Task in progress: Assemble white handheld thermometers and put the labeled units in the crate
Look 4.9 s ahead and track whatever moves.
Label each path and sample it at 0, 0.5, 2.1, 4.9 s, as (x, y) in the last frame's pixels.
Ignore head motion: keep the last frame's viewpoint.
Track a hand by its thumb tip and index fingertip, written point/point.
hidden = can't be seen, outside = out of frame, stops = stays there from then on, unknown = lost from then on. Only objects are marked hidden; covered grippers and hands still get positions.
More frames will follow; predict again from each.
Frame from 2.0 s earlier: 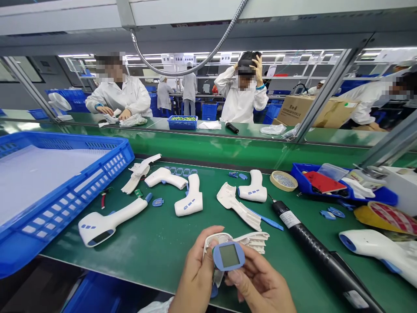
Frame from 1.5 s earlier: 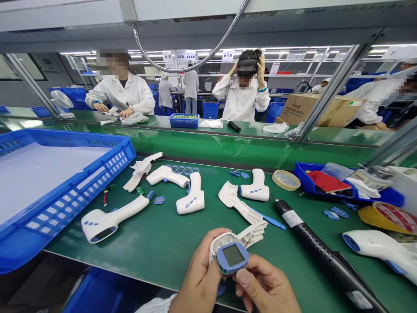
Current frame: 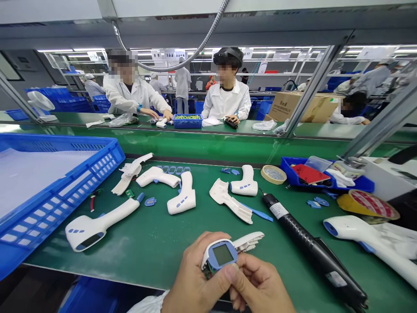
white thermometer with blue display: (223, 253) (215, 258) (219, 256) (222, 251)
left hand: (233, 263)/(231, 244) (212, 232)/(219, 234) (218, 232)/(224, 238) (225, 270)/(215, 221)
right hand: (223, 263)/(227, 281) (241, 261)/(233, 251) (227, 273)/(230, 236) (248, 261)/(244, 229)

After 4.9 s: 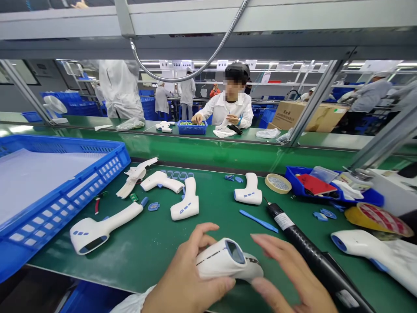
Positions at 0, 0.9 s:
white thermometer with blue display: (227, 262) (243, 243)
left hand: (229, 281)/(219, 229) (227, 241)/(227, 225)
right hand: (253, 273)/(250, 239) (255, 249)/(250, 219)

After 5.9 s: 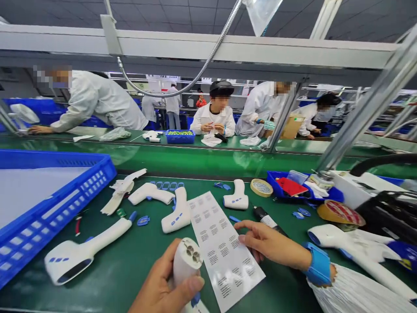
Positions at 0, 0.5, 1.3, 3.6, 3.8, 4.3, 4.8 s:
white thermometer with blue display: hidden (155, 273) (113, 280) (255, 252) (247, 250) (234, 255) (211, 263)
small blue battery cover: (143, 221) (143, 221) hidden hidden hidden (279, 239) (212, 277)
right hand: (238, 237)/(232, 230) (267, 234)/(260, 224) (140, 225)/(132, 222) (291, 252)/(267, 223) (262, 257)/(250, 226) (252, 244)/(247, 218) outside

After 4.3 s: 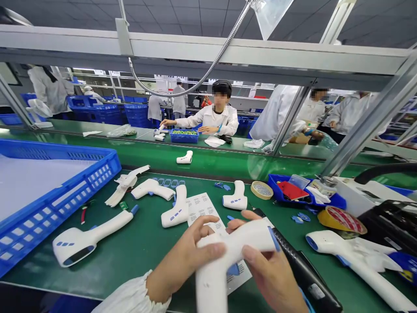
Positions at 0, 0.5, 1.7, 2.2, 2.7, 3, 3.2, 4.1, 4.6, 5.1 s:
white thermometer with blue display: (228, 250) (206, 255) (212, 258) (209, 260) (192, 256) (193, 257) (193, 256) (192, 254) (174, 253) (146, 259)
white sheet of labels: (212, 228) (212, 228) (212, 228) (212, 228) (212, 228) (212, 228) (212, 228) (213, 240) (218, 250) (253, 280)
small blue battery cover: (274, 239) (204, 271) hidden hidden hidden hidden hidden hidden hidden hidden
left hand: (224, 240)/(222, 220) (205, 212)/(213, 234) (222, 242)/(218, 235) (218, 242)/(216, 241) (203, 234)/(206, 237) (207, 238)/(207, 231) (206, 237)/(207, 230) (204, 238)/(205, 230) (185, 233)/(189, 233) (159, 237)/(168, 235)
right hand: (246, 239)/(244, 216) outside unknown

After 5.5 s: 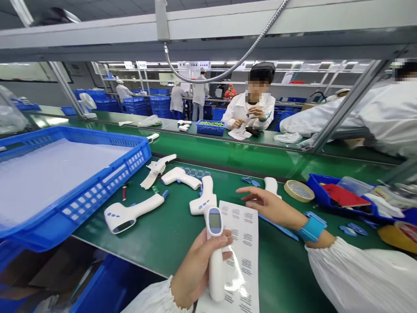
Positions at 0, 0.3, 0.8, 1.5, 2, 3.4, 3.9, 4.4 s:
white thermometer with blue display: (216, 250) (221, 250) (221, 252) (221, 253) (218, 253) (220, 254) (226, 263) (226, 265)
left hand: (225, 234)/(228, 229) (231, 238)/(233, 228) (231, 237)/(231, 229) (231, 239)/(230, 230) (230, 238)/(228, 230) (228, 240)/(229, 234) (241, 252)/(238, 249) (245, 259)/(239, 252)
right hand: (247, 203)/(239, 194) (253, 261)/(246, 236) (246, 230)/(242, 227) (244, 227)/(241, 234) (245, 225)/(242, 231) (240, 228)/(238, 234) (249, 236)/(252, 238) (241, 233)/(240, 236)

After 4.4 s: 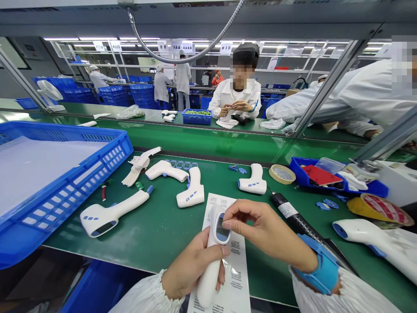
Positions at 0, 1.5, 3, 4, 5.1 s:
white thermometer with blue display: (212, 255) (217, 254) (218, 246) (294, 225) (294, 225)
small clear printed label: (222, 226) (224, 226) (193, 220) hidden hidden
black electric screwdriver: (309, 234) (309, 234) (309, 234) outside outside
left hand: (231, 246)/(225, 239) (230, 244)/(226, 241) (216, 232)/(225, 229) (288, 271)/(288, 258) (283, 205)/(278, 193)
right hand: (225, 222)/(225, 226) (227, 222)/(227, 225) (267, 207)/(253, 202) outside/(413, 153) outside

